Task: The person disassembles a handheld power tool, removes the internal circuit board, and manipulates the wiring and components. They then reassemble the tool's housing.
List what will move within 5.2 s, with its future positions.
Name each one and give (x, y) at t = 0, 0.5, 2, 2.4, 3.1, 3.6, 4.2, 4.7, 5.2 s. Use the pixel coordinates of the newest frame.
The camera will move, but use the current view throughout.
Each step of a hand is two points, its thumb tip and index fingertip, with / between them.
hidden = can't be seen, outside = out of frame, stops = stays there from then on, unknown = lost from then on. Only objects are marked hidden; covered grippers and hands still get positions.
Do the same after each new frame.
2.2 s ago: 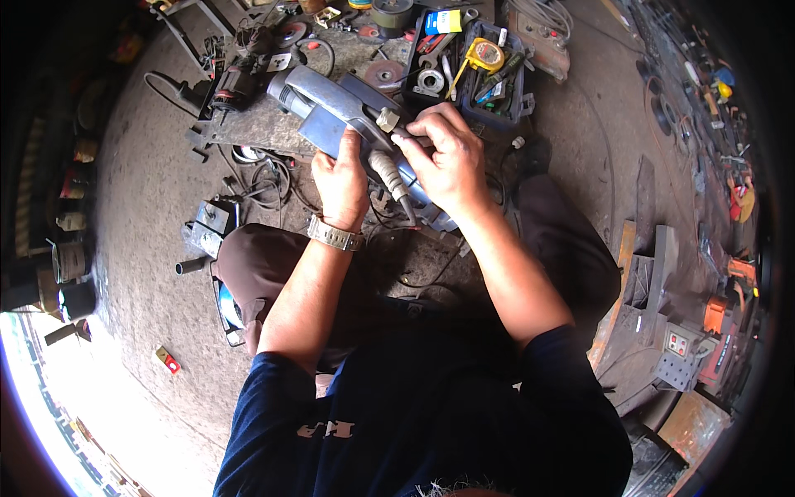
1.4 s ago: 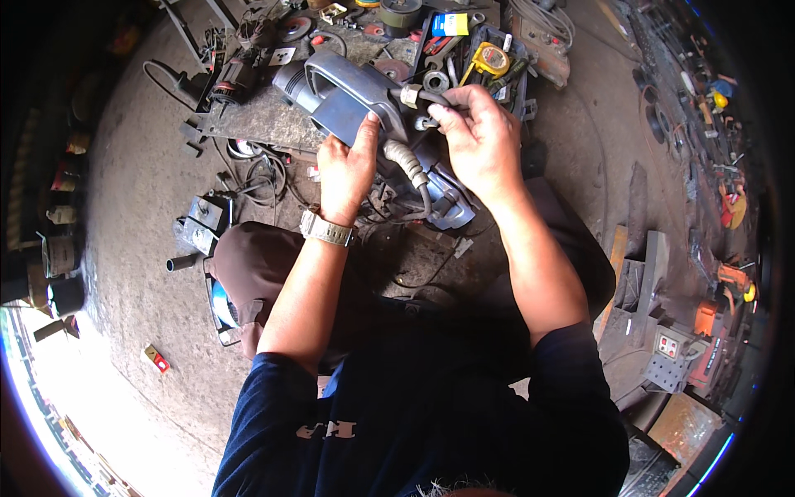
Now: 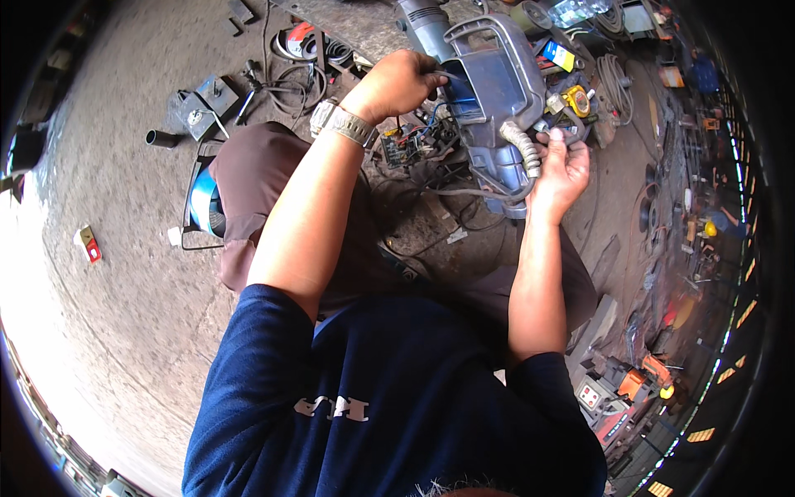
blue and black wire bundle: (460, 93) (467, 109) (515, 102) (518, 97) (516, 97) (508, 99) (487, 102) (482, 105) (484, 91)
left hand: (441, 83)/(435, 76) (460, 97)/(456, 87) (502, 99)/(496, 95) (504, 89)/(497, 78) (501, 88)/(495, 84) (488, 96)/(482, 91) (458, 101)/(453, 92) (449, 117)/(448, 103) (458, 98)/(470, 84)
right hand: (557, 130)/(555, 132) (557, 130)/(556, 130) (580, 116)/(577, 115) (586, 119)/(582, 123) (584, 123)/(582, 121) (583, 127)/(583, 137) (569, 121)/(571, 112) stops

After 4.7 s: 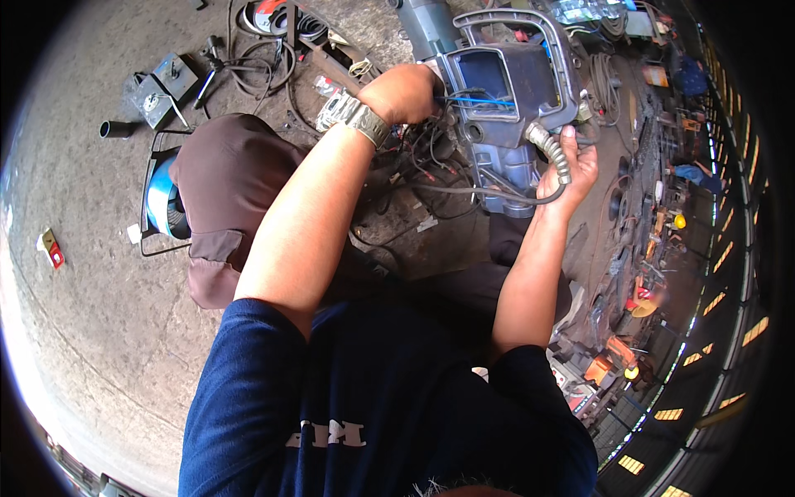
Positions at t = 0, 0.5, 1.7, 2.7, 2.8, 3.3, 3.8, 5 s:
blue and black wire bundle: (472, 99) (480, 88) (477, 74) (484, 76) (481, 81) (483, 88) (489, 92) (495, 89)
left hand: (434, 110)/(434, 93) (451, 93)/(465, 78) (463, 75)/(459, 59) (470, 74)/(461, 59) (467, 78)/(459, 64) (467, 81)/(461, 73) (476, 86)/(469, 73) (481, 84)/(472, 73)
right hand: (569, 128)/(571, 119) (567, 129)/(570, 120) (573, 131)/(569, 134) (576, 136)/(567, 141) (580, 139)/(571, 143) (566, 135)/(566, 134) (575, 140)/(576, 141) (577, 137)/(571, 135)

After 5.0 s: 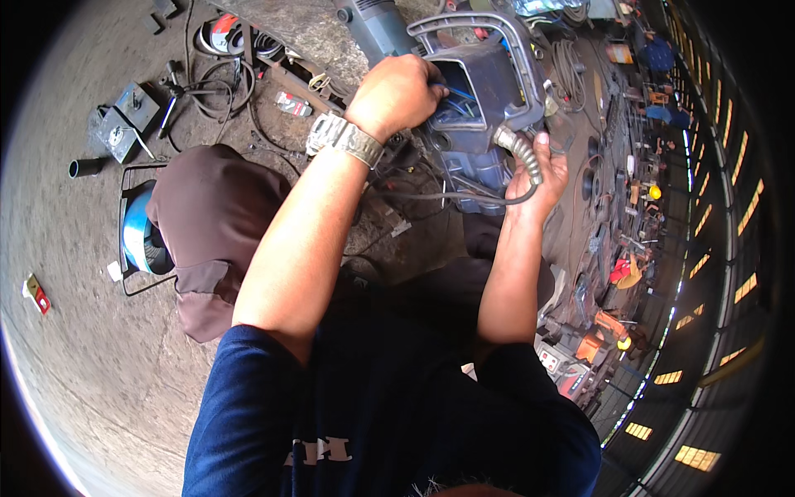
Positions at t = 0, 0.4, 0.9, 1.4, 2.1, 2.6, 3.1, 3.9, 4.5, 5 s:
blue and black wire bundle: (457, 96) (472, 97) (474, 97) (468, 94) (478, 106) (465, 114) (462, 107) (451, 113) (446, 111) (429, 111)
grey lead wire with red terminal: hidden hidden hidden hidden hidden hidden hidden (391, 181) (383, 166) (387, 155)
left hand: (443, 92)/(433, 81) (455, 113)/(459, 101) (464, 118)/(466, 101) (463, 113)/(467, 100) (447, 102)/(438, 92) (438, 105)/(429, 98) (441, 101)/(432, 95) (431, 104)/(423, 91) (408, 97)/(408, 85) (386, 90)/(389, 81)
right hand: (544, 135)/(538, 134) (552, 143)/(553, 136) (554, 150)/(555, 139) (549, 144)/(551, 142) (553, 142)/(539, 129) (525, 155)/(537, 136) (529, 186)/(567, 176) (387, 169)/(379, 172) (384, 154)/(381, 153) (391, 148)/(390, 144)

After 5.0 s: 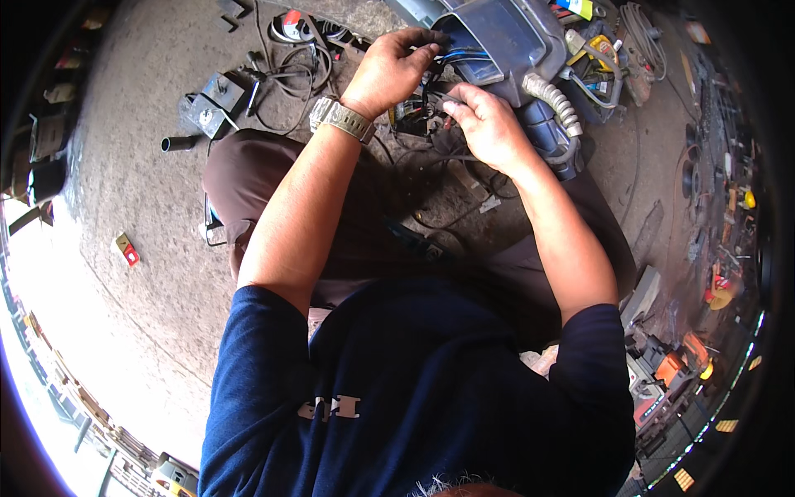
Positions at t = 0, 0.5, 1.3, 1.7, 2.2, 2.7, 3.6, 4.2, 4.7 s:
black switch panel with circuit terminals: (412, 116) (410, 117) (414, 140) (408, 134) (405, 127) (396, 128) stops
grey lead wire with red terminal: (445, 112) (447, 105) (443, 103) (441, 103) (441, 97) (438, 99) (433, 113) (455, 99) (454, 101)
left hand: (433, 50)/(438, 42) (386, 103)/(401, 110) (380, 122)/(407, 121) (370, 109)/(401, 110) (358, 103)/(411, 96) (347, 103)/(407, 89) (338, 101)/(391, 89) (339, 100)/(395, 86) (341, 98)/(404, 87)
right hand: (446, 104)/(448, 102) (444, 99)/(442, 96) (447, 96)/(437, 101) (441, 111)/(432, 103) (439, 106)/(432, 104) (438, 110)/(430, 107) (438, 125)/(429, 128) (445, 113)/(435, 110) (445, 110)/(432, 111)

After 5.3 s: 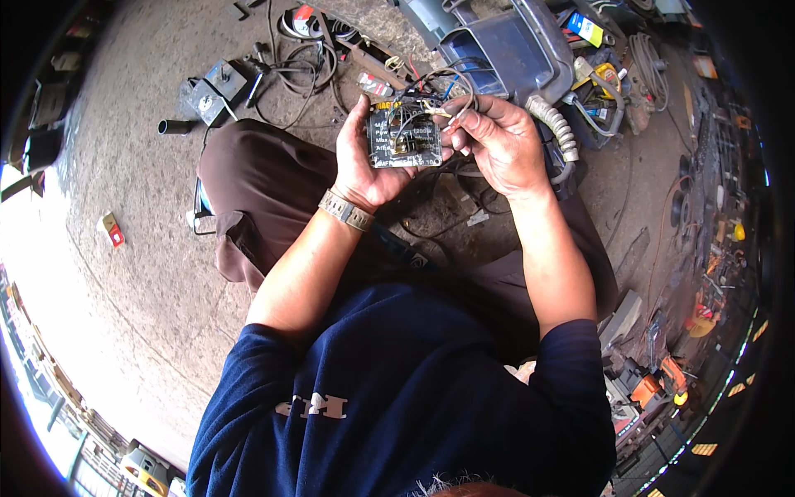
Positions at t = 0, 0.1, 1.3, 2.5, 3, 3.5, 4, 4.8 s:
grey lead wire with red terminal: (468, 106) (468, 105) (472, 106) (472, 105) (466, 108) (467, 110) (455, 116) (445, 119)
left hand: (360, 99)/(424, 95) (360, 100)/(425, 95) (378, 101)/(441, 105) (375, 101)/(442, 107) (358, 96)/(419, 91) (348, 96)/(405, 88) (354, 97)/(419, 94) (353, 94)/(418, 92)
right hand: (466, 113)/(449, 110) (465, 111)/(448, 110) (471, 110)/(454, 111) (472, 111)/(454, 108) (463, 114)/(452, 113) (460, 118)/(453, 110) (444, 126)/(441, 123) (436, 129)/(436, 128)

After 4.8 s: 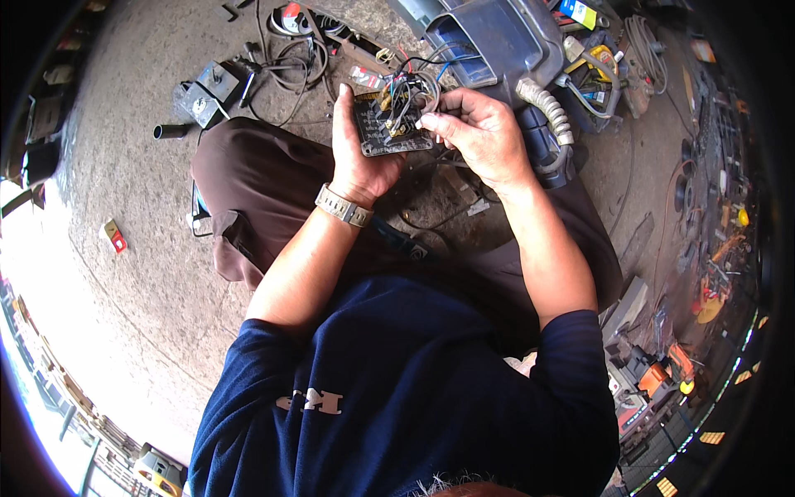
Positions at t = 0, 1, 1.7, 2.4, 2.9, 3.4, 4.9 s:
black switch panel with circuit terminals: (393, 123) (393, 127) (397, 124) (402, 128) (399, 126) (399, 127) (408, 105)
left hand: (340, 88)/(406, 81) (342, 90)/(401, 82) (352, 89)/(407, 89) (353, 89)/(417, 92) (350, 87)/(414, 88) (350, 88)/(410, 89) (412, 127)/(378, 78)
right hand: (425, 118)/(425, 117) (424, 123)/(423, 122) (432, 124)/(423, 116) (435, 113)/(432, 109) (434, 114)/(432, 111) (430, 117)/(428, 114) (454, 83)/(442, 78)

